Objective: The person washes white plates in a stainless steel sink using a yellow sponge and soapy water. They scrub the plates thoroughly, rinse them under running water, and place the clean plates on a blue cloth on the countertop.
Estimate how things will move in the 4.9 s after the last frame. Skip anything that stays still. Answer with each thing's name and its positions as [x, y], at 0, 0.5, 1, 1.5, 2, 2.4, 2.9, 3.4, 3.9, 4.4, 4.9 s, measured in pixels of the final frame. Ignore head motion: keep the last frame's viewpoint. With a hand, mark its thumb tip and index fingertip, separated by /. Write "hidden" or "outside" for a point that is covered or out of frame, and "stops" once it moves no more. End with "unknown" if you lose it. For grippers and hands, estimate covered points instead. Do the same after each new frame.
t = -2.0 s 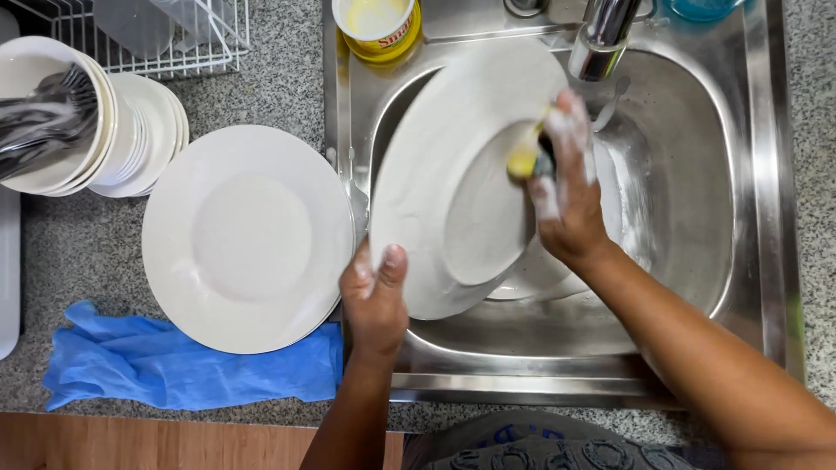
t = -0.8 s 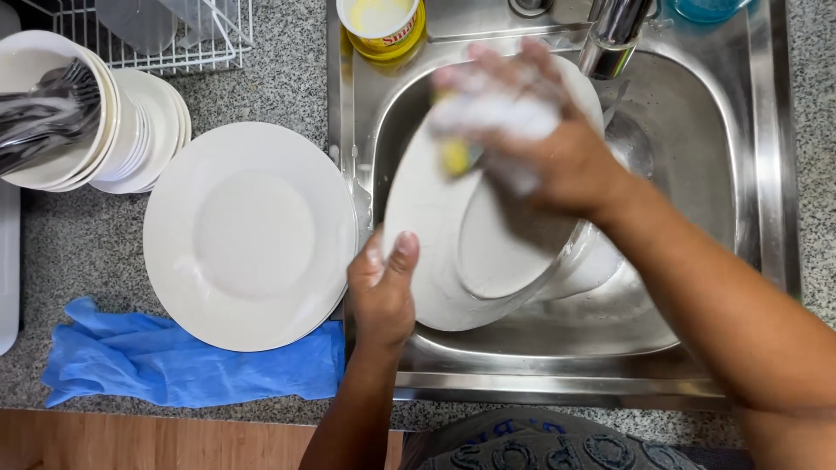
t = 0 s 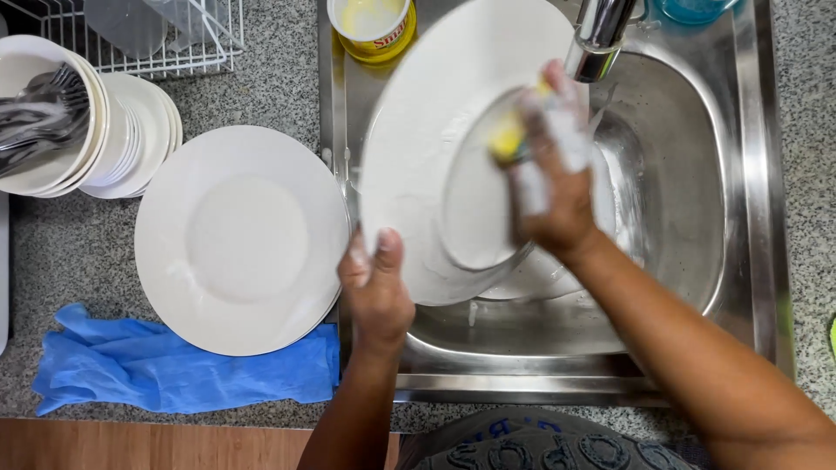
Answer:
large white dinner plate: [473, 154] [486, 174] [471, 167] [454, 170] [452, 160] [450, 143] [493, 184] [478, 182] [477, 179] [469, 186] [470, 202]
yellow and green sponge: [513, 137] [441, 228] [456, 262] [467, 258] [557, 119] [419, 262] [511, 167] [431, 254] [412, 216] [577, 148] [558, 141]
left hand: [379, 222]/[391, 197] [395, 225]/[414, 207] [394, 227]/[401, 194] [380, 226]/[387, 197] [357, 220]/[366, 185] [357, 204]/[373, 182] [409, 235]/[423, 212] [386, 223]/[408, 207] [396, 219]/[407, 199] [370, 245]/[377, 207] [383, 228]/[408, 224]
right hand: [506, 172]/[515, 117] [462, 217]/[454, 193] [460, 282]/[462, 233] [468, 272]/[459, 229] [556, 125]/[562, 71] [431, 283]/[424, 238] [508, 197]/[520, 133] [456, 246]/[443, 219] [427, 231]/[419, 177] [569, 180]/[595, 126] [557, 165]/[564, 116]

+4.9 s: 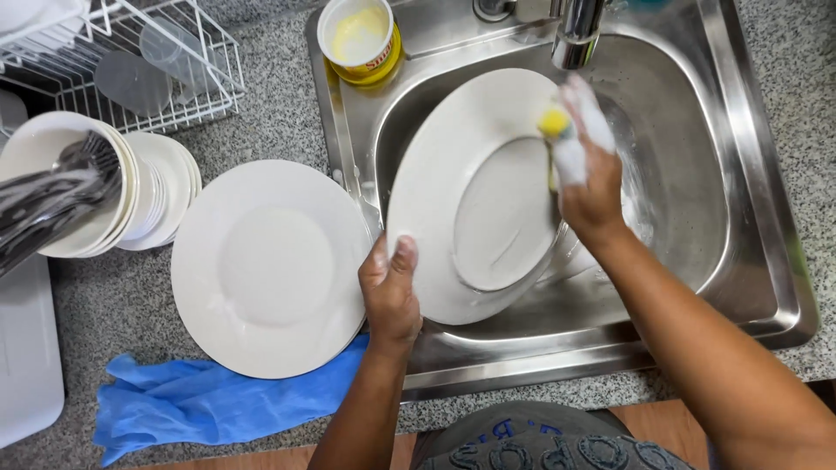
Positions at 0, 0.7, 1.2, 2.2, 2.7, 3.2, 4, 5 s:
large white dinner plate: [483, 196] [485, 187] [542, 282] [332, 255] [274, 263] [264, 269] stops
yellow and green sponge: [554, 128] [573, 178] [611, 171] [333, 153] [302, 156] [443, 154] [344, 18] [440, 62]
left hand: [410, 232]/[431, 224] [419, 262]/[427, 247] [470, 353]/[475, 352] [288, 350]/[292, 346] [294, 383]/[261, 349] [405, 346]/[395, 312] [355, 82]/[311, 43] [375, 78]/[334, 46]
right hand: [557, 149]/[555, 104] [579, 165]/[581, 145] [657, 191]/[610, 152] [337, 182]/[332, 136] [316, 168]/[291, 140] [447, 156]/[442, 125] [381, 14]/[353, 3] [453, 55]/[448, 36]

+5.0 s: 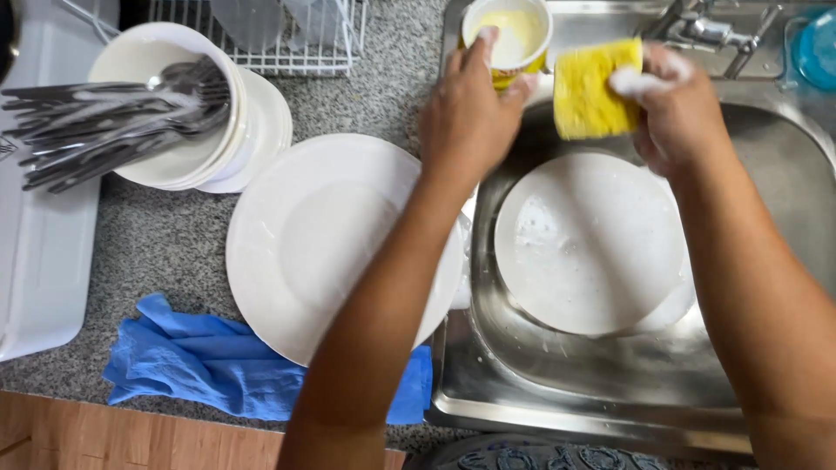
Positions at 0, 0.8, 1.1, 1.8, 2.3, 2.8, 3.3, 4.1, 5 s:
white dinner plate: [590, 243] [583, 242] [580, 244] [567, 272] [585, 259] [602, 244] [615, 249] [596, 229] [537, 221]
yellow and green sponge: [597, 89] [605, 247] [608, 249] [533, 266] [616, 200] [543, 268] [608, 205] [610, 187] [604, 213]
left hand: [528, 86]/[491, 39] [541, 236]/[493, 226] [527, 234]/[485, 230] [515, 269]/[498, 245] [535, 288]/[524, 249] [549, 282]/[536, 243] [571, 294]/[552, 246] [550, 287]/[546, 241] [504, 276]/[478, 233]
right hand: [611, 85]/[612, 63] [606, 246]/[610, 221] [622, 243]/[640, 187] [536, 278]/[542, 231] [608, 213]/[618, 178] [558, 278]/[559, 225] [598, 235]/[606, 180] [592, 221]/[611, 174] [595, 224]/[590, 194]

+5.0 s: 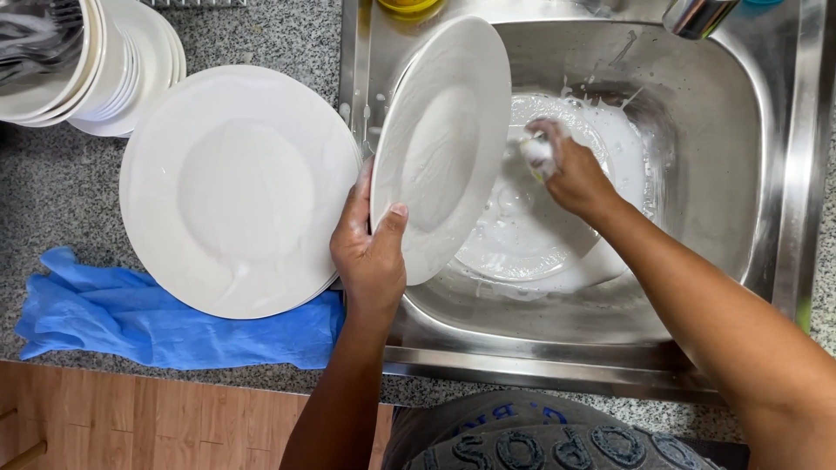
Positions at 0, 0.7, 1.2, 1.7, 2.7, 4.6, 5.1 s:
white dinner plate: [440, 150] [492, 165] [511, 180] [514, 180] [506, 192] [530, 209] [522, 187]
yellow and green sponge: [537, 153] [446, 187] [501, 120] [565, 71] [536, 80] [507, 111] [458, 168]
left hand: [399, 207]/[370, 162] [440, 219]/[417, 168] [450, 243]/[442, 178] [463, 245]/[439, 191] [456, 233]/[449, 194] [473, 254]/[471, 217] [465, 239]/[463, 198]
right hand: [528, 164]/[523, 134] [465, 212]/[453, 166] [493, 163]/[499, 111] [561, 86]/[568, 34] [516, 117]/[552, 60] [510, 126]/[529, 95] [489, 154]/[484, 88]

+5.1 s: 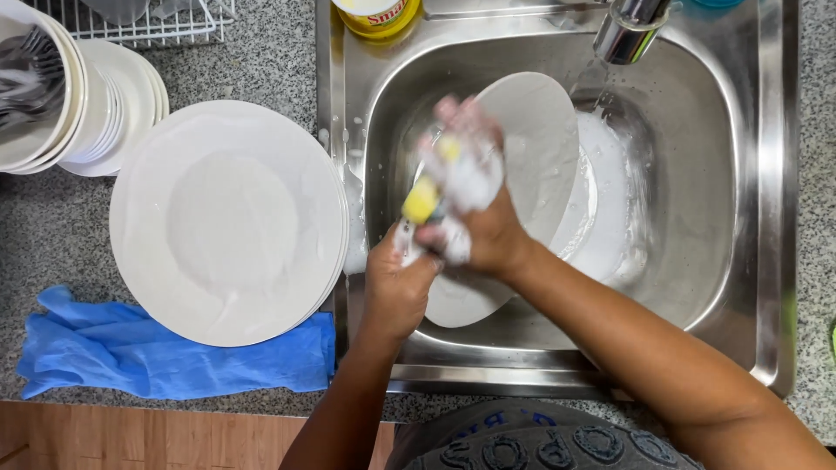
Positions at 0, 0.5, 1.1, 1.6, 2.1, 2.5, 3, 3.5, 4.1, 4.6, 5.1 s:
white dinner plate: [496, 200] [502, 219] [492, 209] [490, 209] [488, 213] [489, 210] [496, 225] [487, 217] [486, 201] [467, 177] [462, 180]
yellow and green sponge: [430, 187] [450, 164] [490, 128] [526, 89] [521, 99] [532, 91] [496, 115] [523, 94] [455, 137] [538, 171] [514, 189]
left hand: [444, 253]/[441, 213] [453, 251]/[455, 210] [446, 260]/[432, 208] [448, 268]/[426, 218] [442, 249]/[435, 204] [445, 261]/[429, 215] [445, 252]/[444, 216] [448, 268]/[444, 228] [423, 232]/[418, 198] [371, 242]/[373, 206] [370, 239]/[372, 200]
right hand: [459, 171]/[448, 108] [513, 142]/[487, 120] [479, 160]/[522, 69] [519, 98]/[520, 66] [500, 115]/[532, 44] [524, 93]/[523, 55] [464, 162]/[499, 75] [506, 110]/[513, 73] [436, 185]/[463, 96] [529, 194]/[531, 146] [507, 209]/[499, 173]

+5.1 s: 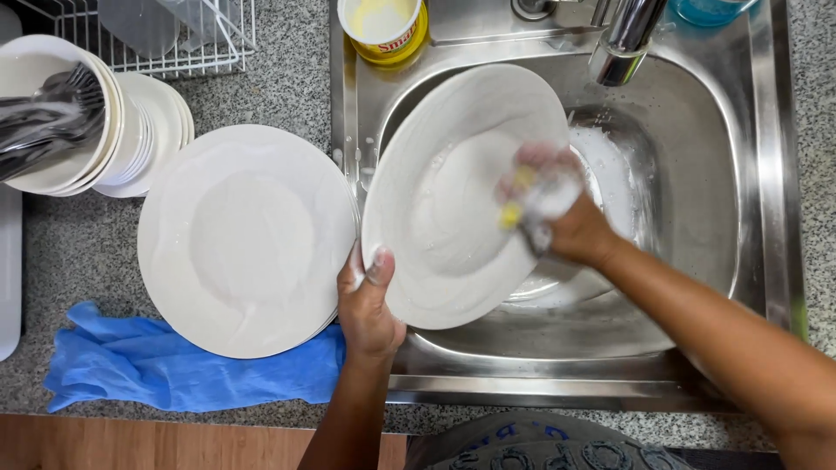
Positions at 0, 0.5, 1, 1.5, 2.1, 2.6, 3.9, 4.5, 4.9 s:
white dinner plate: [466, 196] [474, 188] [481, 178] [535, 213] [576, 208] [520, 209] [512, 202] [490, 220] [497, 219]
yellow and green sponge: [517, 204] [477, 269] [461, 277] [669, 191] [700, 203] [510, 166] [560, 126] [508, 144] [559, 144]
left hand: [379, 253]/[381, 216] [389, 238]/[394, 207] [400, 223]/[395, 202] [443, 227]/[414, 205] [556, 284]/[573, 255] [483, 259]/[473, 238] [489, 262]/[479, 222] [471, 242]/[469, 227] [476, 244]/[471, 231]
right hand: [510, 223]/[502, 188] [484, 286]/[460, 247] [465, 299]/[450, 250] [629, 230]/[640, 224] [670, 207]/[662, 192] [473, 234]/[467, 173] [559, 147]/[559, 91] [507, 172]/[515, 108] [564, 121]/[550, 102]

